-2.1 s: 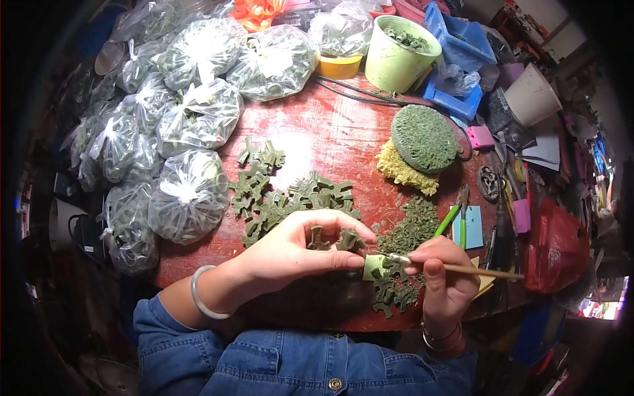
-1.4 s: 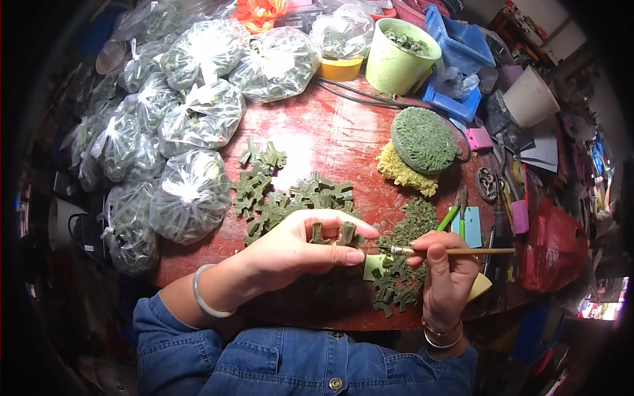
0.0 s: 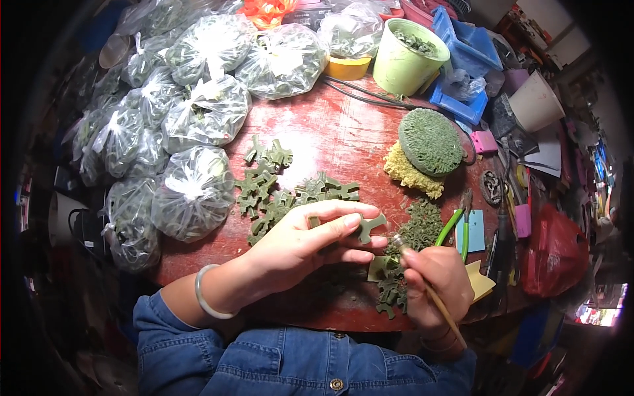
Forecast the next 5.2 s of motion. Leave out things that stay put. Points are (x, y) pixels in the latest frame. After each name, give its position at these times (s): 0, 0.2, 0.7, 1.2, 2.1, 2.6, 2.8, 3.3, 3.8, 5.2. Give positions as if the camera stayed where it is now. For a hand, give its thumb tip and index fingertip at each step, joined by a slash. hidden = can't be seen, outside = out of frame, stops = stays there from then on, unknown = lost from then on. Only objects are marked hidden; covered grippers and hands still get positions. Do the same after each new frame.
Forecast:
craft knife with wooden handle: (424, 283) (416, 287) (439, 275) (446, 263) (419, 290) (433, 276) (372, 251) (382, 246) (409, 249) (428, 278)
small green Y-shaped plastic piece: (369, 227) (368, 227) (370, 239) (365, 247) (359, 233) (350, 213) hidden hidden hidden hidden
small green Y-shaped plastic piece: hidden hidden hidden hidden hidden hidden hidden (360, 229) (374, 243) (370, 240)
handful of green plastic pieces: (314, 224) (313, 224) (317, 228) (321, 229) (329, 239) (322, 227) (318, 222) (312, 234) (340, 246) (325, 236)
left hand: (355, 218)/(376, 212) (355, 222)/(373, 213) (359, 226)/(377, 219) (358, 233)/(374, 237) (356, 242)/(365, 205) (355, 224)/(360, 202) (328, 198)/(338, 204) (351, 222)/(351, 207) (373, 265)/(377, 221) (366, 245)/(361, 236)
right hand: (398, 269)/(405, 253) (389, 272)/(397, 256) (417, 262)/(416, 249) (428, 259)/(418, 254) (398, 271)/(407, 255) (404, 253)/(412, 238) (367, 253)/(360, 228) (371, 246)/(371, 221) (382, 249)/(387, 229) (404, 262)/(406, 245)

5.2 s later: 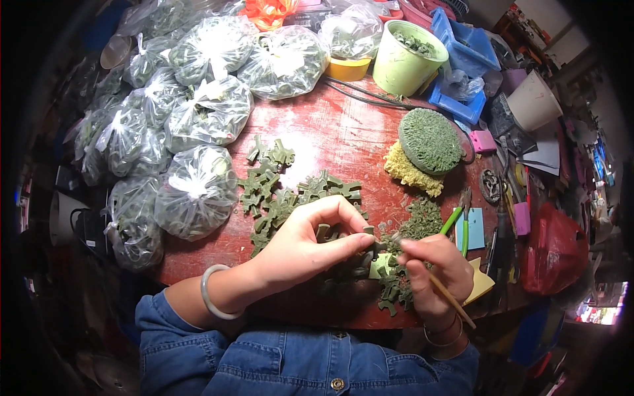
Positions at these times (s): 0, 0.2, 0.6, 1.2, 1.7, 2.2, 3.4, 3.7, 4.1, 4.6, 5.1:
craft knife with wooden handle: (428, 274) (432, 274) (416, 286) (417, 283) (419, 263) (408, 267) (421, 298) (412, 300) (420, 285) (412, 258) (387, 241)
small green Y-shaped plastic piece: (371, 238) (368, 244) (369, 238) (366, 232) (379, 232) (374, 248) (364, 250) (365, 245) (362, 230) (354, 223) hidden
handful of green plastic pieces: (327, 234) (325, 228) (324, 226) (318, 219) (328, 233) (334, 251) (331, 238) (330, 237) (325, 232) stops
left hand: (367, 242)/(362, 233) (364, 232)/(356, 230) (361, 224)/(355, 226) (354, 214)/(349, 221) (365, 237)/(362, 231) (358, 252)/(377, 233) (358, 252)/(372, 244) (354, 248)/(367, 240) (365, 247)/(367, 235) (349, 205)/(359, 201) (350, 205)/(351, 209)
right hand: (404, 259)/(406, 242) (404, 255)/(406, 242) (395, 263)/(397, 251) (395, 265)/(397, 253) (389, 251)/(400, 245) (383, 262)/(394, 251) (394, 281)/(392, 272) (391, 282)/(387, 269) (396, 268)/(397, 255) (399, 241)/(401, 219) (371, 244)/(375, 219)

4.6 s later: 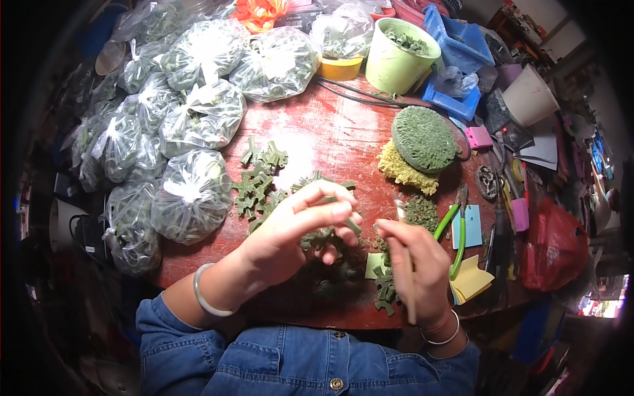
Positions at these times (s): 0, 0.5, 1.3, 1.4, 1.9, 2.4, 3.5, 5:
craft knife with wooden handle: (407, 257) (382, 241) (395, 249) (397, 251) (417, 252) (416, 259) (420, 288) (440, 271)
small green Y-shaped plastic piece: hidden hidden (371, 240) (372, 240) (381, 239) (373, 245) (363, 240) (363, 230)
handful of green plastic pieces: (319, 238) (318, 237) (333, 231) (339, 235) (338, 241) (328, 246) (325, 240) (328, 226)
left hand: (341, 206)/(352, 202) (342, 206)/(344, 209) (354, 253)/(360, 218) (356, 251)/(363, 212) (358, 251)/(364, 203) (364, 258)/(370, 232) (359, 252)/(366, 233) (353, 243)/(367, 223)
right hand: (394, 240)/(395, 218) (366, 244)/(369, 219) (389, 244)/(384, 228) (390, 245)/(385, 228) (399, 240)/(401, 230) (397, 248)/(386, 232) (405, 268)/(400, 255) (431, 258)/(418, 251)

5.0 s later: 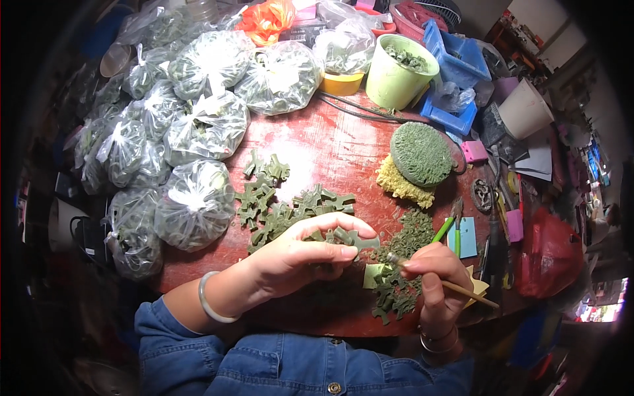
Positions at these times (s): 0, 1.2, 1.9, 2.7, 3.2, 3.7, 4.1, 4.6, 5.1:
craft knife with wooden handle: (436, 280) (442, 268) (405, 305) (413, 297) (417, 293) (420, 289) (439, 276) (439, 267) (431, 287)
small green Y-shaped plastic piece: (363, 242) (365, 255) (355, 234) (357, 230) (363, 230) (360, 232) (367, 243) (369, 252) (366, 244)
left hand: (353, 253)/(367, 234) (349, 271)/(372, 247) (344, 248)/(361, 222) (353, 244)/(365, 220) (355, 244)/(367, 219) (350, 245)/(364, 221) (356, 256)/(370, 231) (358, 264)/(372, 239) (354, 258)/(367, 234)
right hand: (427, 268)/(415, 262) (442, 267)/(421, 263) (383, 290)/(385, 273) (390, 285)/(392, 265) (399, 284)/(394, 269) (397, 287)/(394, 267) (428, 273)/(413, 263) (430, 264)/(412, 267) (412, 281)/(404, 267)

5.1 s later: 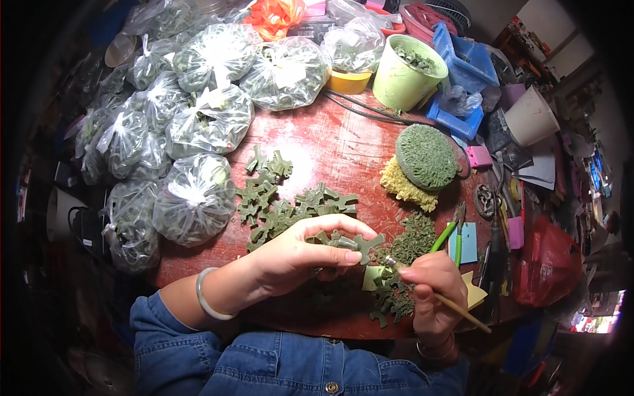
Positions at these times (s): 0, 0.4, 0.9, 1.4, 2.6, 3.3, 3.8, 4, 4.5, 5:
craft knife with wooden handle: (432, 292) (447, 294) (441, 277) (438, 273) (448, 276) (415, 299) (366, 227) (371, 241) (414, 257) (423, 253)
small green Y-shaped plastic piece: (368, 246) (372, 255) (360, 251) (364, 257) (369, 265) (365, 267) hidden hidden hidden hidden
small green Y-shaped plastic piece: hidden hidden hidden hidden hidden hidden hidden (347, 216) (378, 249) (376, 251)
handful of green plastic pieces: (329, 240) (331, 245) (331, 249) (332, 253) (334, 257) (335, 263) (300, 224) (298, 226) (311, 241) (334, 249)
left hand: (355, 259)/(369, 236) (359, 265)/(370, 246) (363, 264)/(364, 252) (363, 268)/(367, 254) (365, 283)/(368, 267) (361, 279)/(374, 259) (320, 187)/(337, 180) (317, 187)/(330, 184) (340, 217)/(351, 199) (363, 267)/(363, 238)
right hand: (413, 286)/(405, 271) (417, 290)/(423, 268) (424, 270)/(410, 245) (433, 265)/(413, 265) (432, 266)/(421, 261) (389, 286)/(387, 272) (361, 224)/(356, 202) (363, 237)/(360, 223) (395, 246)/(399, 236) (391, 254)/(397, 243)

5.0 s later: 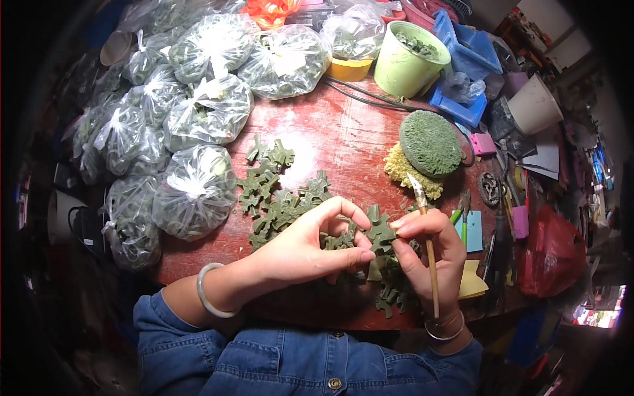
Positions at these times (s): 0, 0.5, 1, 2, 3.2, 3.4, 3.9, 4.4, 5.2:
craft knife with wooden handle: (429, 243) (428, 235) (433, 233) (457, 248) (457, 233) (471, 232) (431, 286) (418, 284) (428, 278)
small green Y-shaped plastic piece: (381, 241) (376, 259) (375, 258) (371, 232) hidden hidden (346, 221) (349, 225) (354, 223)
small green Y-shaped plastic piece: (377, 219) (373, 237) (395, 226) stops
handful of green plastic pieces: (338, 239) (339, 248) (336, 250) (329, 235) hidden hidden (317, 226) (321, 231) (325, 230)
left hand: (368, 257)/(367, 227) (365, 274)/(370, 229) (362, 266)/(372, 243) (368, 249)/(382, 220) (382, 244)/(376, 227) (374, 244)/(375, 228) (360, 238)/(355, 219) (359, 245)/(357, 224) (360, 246)/(357, 226)
right hand: (397, 243)/(403, 232) (396, 230)/(399, 213) (408, 224)/(414, 204) (423, 235)/(418, 225) (438, 232)/(427, 227) (446, 227)/(438, 230) (393, 269)/(400, 250) (381, 267)/(387, 248) (390, 261)/(397, 241)

